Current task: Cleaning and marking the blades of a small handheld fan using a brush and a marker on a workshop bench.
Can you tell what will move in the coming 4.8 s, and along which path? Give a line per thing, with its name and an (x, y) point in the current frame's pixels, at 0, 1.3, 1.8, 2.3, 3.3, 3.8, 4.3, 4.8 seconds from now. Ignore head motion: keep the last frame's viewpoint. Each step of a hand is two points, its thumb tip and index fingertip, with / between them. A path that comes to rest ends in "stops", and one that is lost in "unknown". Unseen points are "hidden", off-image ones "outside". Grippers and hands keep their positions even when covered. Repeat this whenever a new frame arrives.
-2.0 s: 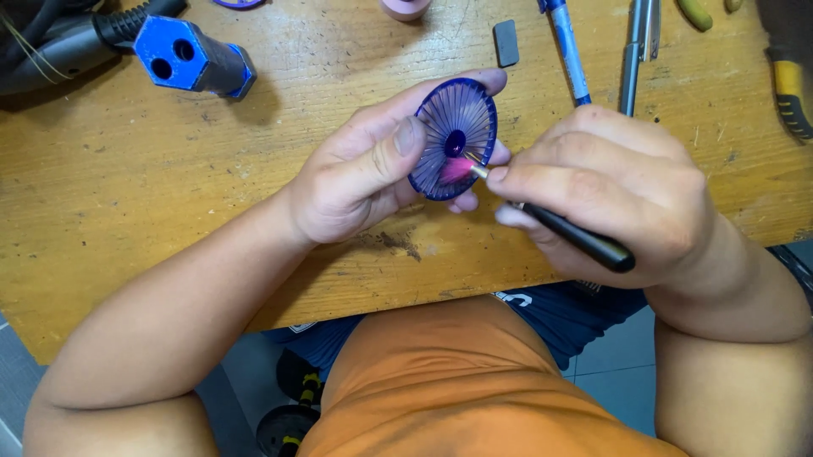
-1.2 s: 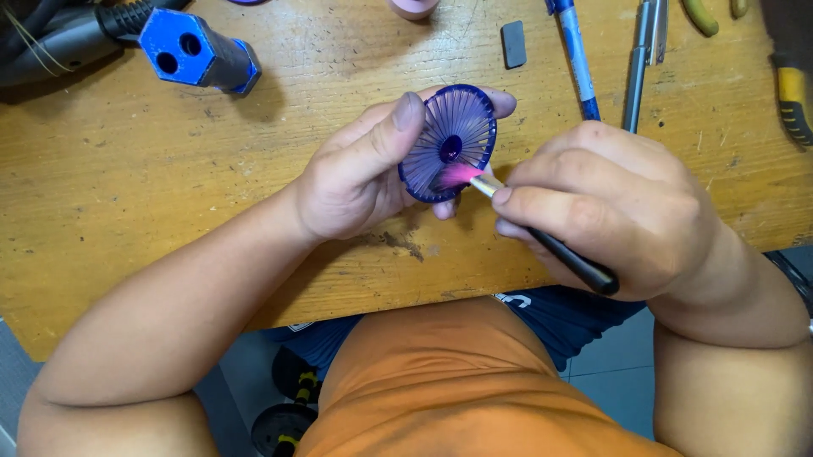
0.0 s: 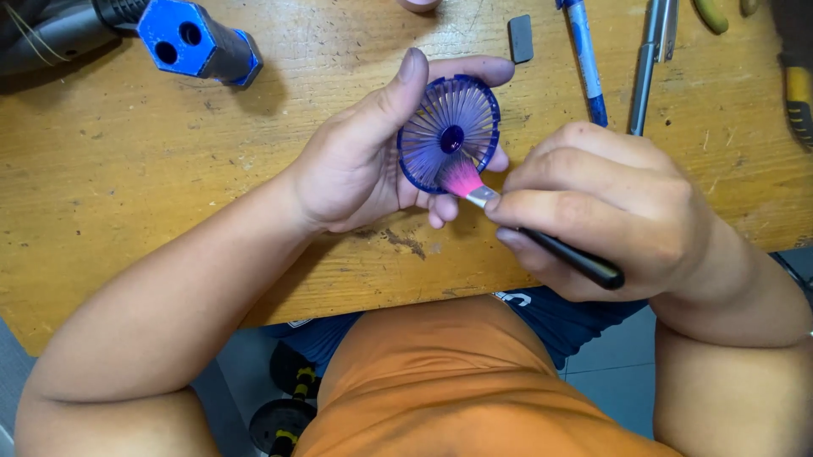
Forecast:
purple spoked fan grille: (450, 136) (467, 151) (466, 156) (467, 158) (453, 134) (452, 135) (457, 131) (461, 141)
pink-bristled brush with black handle: (531, 230) (545, 246) (554, 249) (545, 254) (545, 205) (552, 191) (599, 173) (617, 147)
left hand: (412, 60)/(504, 71) (436, 176)/(506, 95) (440, 159)/(509, 118) (441, 154)/(511, 125) (419, 83)/(508, 88) (414, 80)/(504, 87) (413, 118)/(491, 54) (410, 155)/(497, 81)
right hand: (510, 237)/(496, 212) (519, 258)/(497, 229) (531, 251)/(512, 228) (516, 259)/(496, 234) (511, 211)/(512, 178) (517, 203)/(518, 165) (542, 158)/(571, 137) (564, 142)/(578, 112)

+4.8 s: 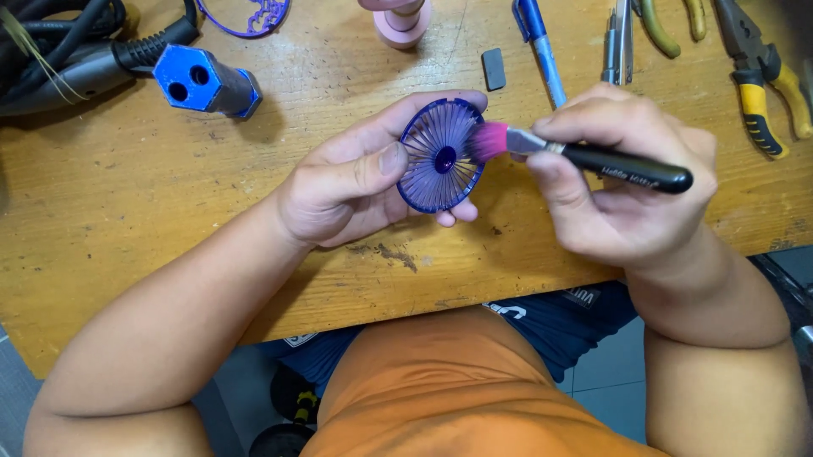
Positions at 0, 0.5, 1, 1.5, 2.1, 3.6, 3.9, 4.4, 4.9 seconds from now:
purple spoked fan grille: (442, 156) (448, 172) (448, 183) (448, 196) (448, 193) (462, 178) (461, 184) (465, 172) (457, 160)
pink-bristled brush with black handle: (578, 156) (563, 188) (572, 202) (558, 220) (562, 201) (555, 225) (570, 210) (574, 169) (608, 152)
left hand: (395, 168)/(474, 103) (405, 179)/(482, 123) (407, 188)/(483, 136) (416, 196)/(488, 158) (422, 189)/(483, 158) (430, 215)/(483, 124) (435, 224)/(482, 127) (446, 228)/(475, 116) (444, 219)/(461, 99)
right hand: (532, 153)/(544, 127) (516, 202)/(515, 164) (521, 220)/(519, 185) (514, 231)/(503, 196) (521, 213)/(516, 176) (507, 241)/(499, 209) (529, 227)/(518, 190) (519, 159)/(528, 159) (575, 155)/(568, 122)

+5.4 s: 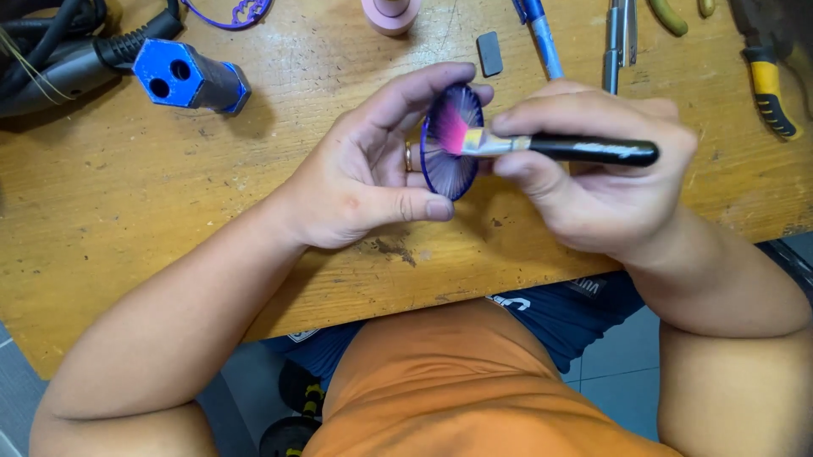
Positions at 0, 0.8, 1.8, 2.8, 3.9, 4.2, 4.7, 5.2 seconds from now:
left hand: (445, 213)/(462, 70) (422, 148)/(453, 80) (429, 197)/(465, 79) (423, 179)/(458, 74) (416, 149)/(468, 76) (417, 154)/(463, 62) (420, 162)/(460, 62) (418, 153)/(466, 69)
right hand: (500, 161)/(504, 123) (482, 146)/(492, 136) (497, 133)/(499, 133) (500, 157)/(495, 123) (493, 171)/(488, 130) (522, 163)/(519, 123) (517, 126)/(505, 127) (520, 163)/(511, 116)

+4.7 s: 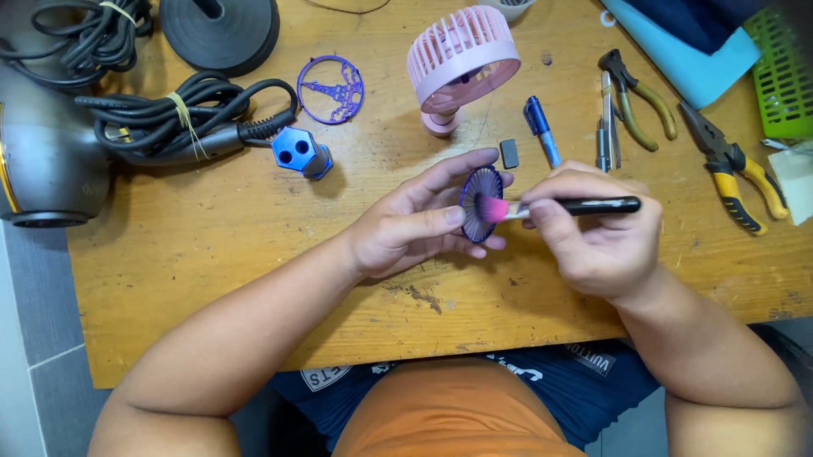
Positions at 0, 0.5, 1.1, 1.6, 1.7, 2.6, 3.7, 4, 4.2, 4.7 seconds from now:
pink-bristled brush with black handle: (559, 208) (558, 210) (573, 201) (541, 222) (534, 223) (576, 197) (578, 191) (544, 208) (540, 214) (540, 206)
left hand: (460, 219)/(491, 156) (459, 213)/(494, 161) (463, 224)/(492, 157) (455, 211)/(482, 181) (456, 211)/(469, 184) (465, 243)/(490, 152) (466, 236)/(489, 153) (437, 172)/(481, 161) (453, 201)/(481, 172) (462, 229)/(487, 159)
right hand: (532, 200)/(523, 201) (534, 223)/(528, 193) (555, 201)/(544, 187) (513, 233)/(513, 204) (503, 221)/(505, 217) (561, 204)/(549, 180) (552, 190)/(542, 176) (512, 203)/(510, 200) (517, 227)/(511, 196) (510, 201)/(508, 202)

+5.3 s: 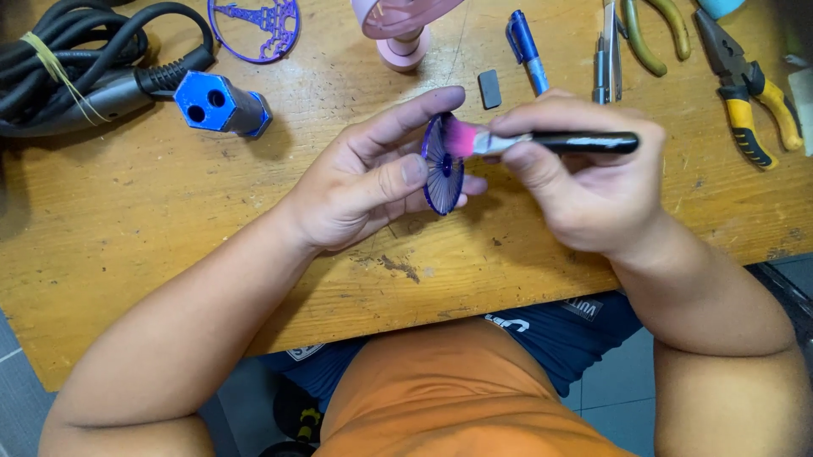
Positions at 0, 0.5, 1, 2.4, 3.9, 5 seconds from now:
purple spoked fan grille: (443, 164) (438, 142) (435, 142) (435, 146) (447, 168) (448, 168)
pink-bristled brush with black handle: (539, 142) (531, 155) (560, 165) (519, 176) (551, 167) (535, 199)
left hand: (418, 170)/(453, 96) (447, 195)/(444, 88) (465, 168)/(424, 83) (458, 172)/(450, 121) (449, 237)/(450, 111) (436, 215)/(465, 108)
right hand: (506, 151)/(496, 127) (499, 156)/(490, 158) (521, 158)/(526, 143) (485, 163)/(497, 171) (515, 167)/(511, 165) (490, 202)/(489, 191)

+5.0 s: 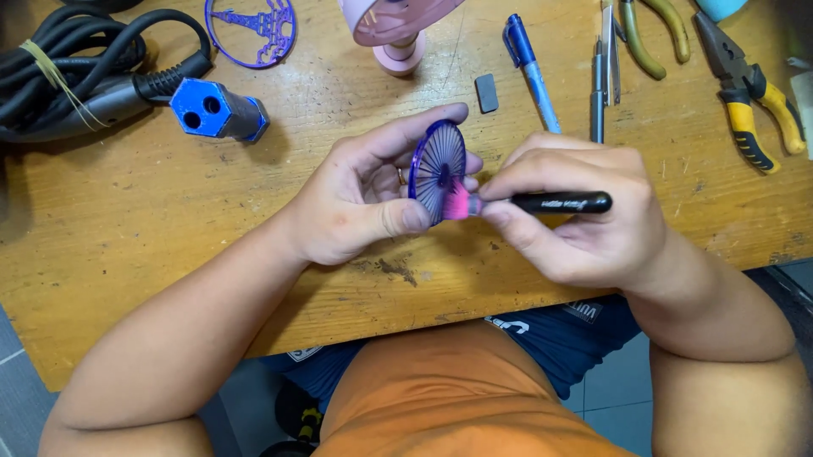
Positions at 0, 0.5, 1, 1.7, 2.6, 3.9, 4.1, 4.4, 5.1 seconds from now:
pink-bristled brush with black handle: (526, 203) (562, 177) (538, 188) (524, 198) (544, 178) (543, 185) (542, 189) (538, 185) (524, 210)
left hand: (425, 220)/(456, 112) (407, 185)/(451, 114) (412, 189)/(465, 124) (414, 172)/(470, 128) (391, 217)/(456, 99) (404, 174)/(471, 129) (402, 173)/(469, 126) (396, 171)/(466, 123) (390, 170)/(463, 122)
right hand: (481, 207)/(480, 195) (517, 171)/(517, 159) (493, 185)/(494, 184) (484, 214)/(483, 186) (504, 174)/(507, 175) (503, 195)/(503, 161) (492, 192)/(495, 177) (493, 197)/(496, 166) (478, 212)/(482, 201)

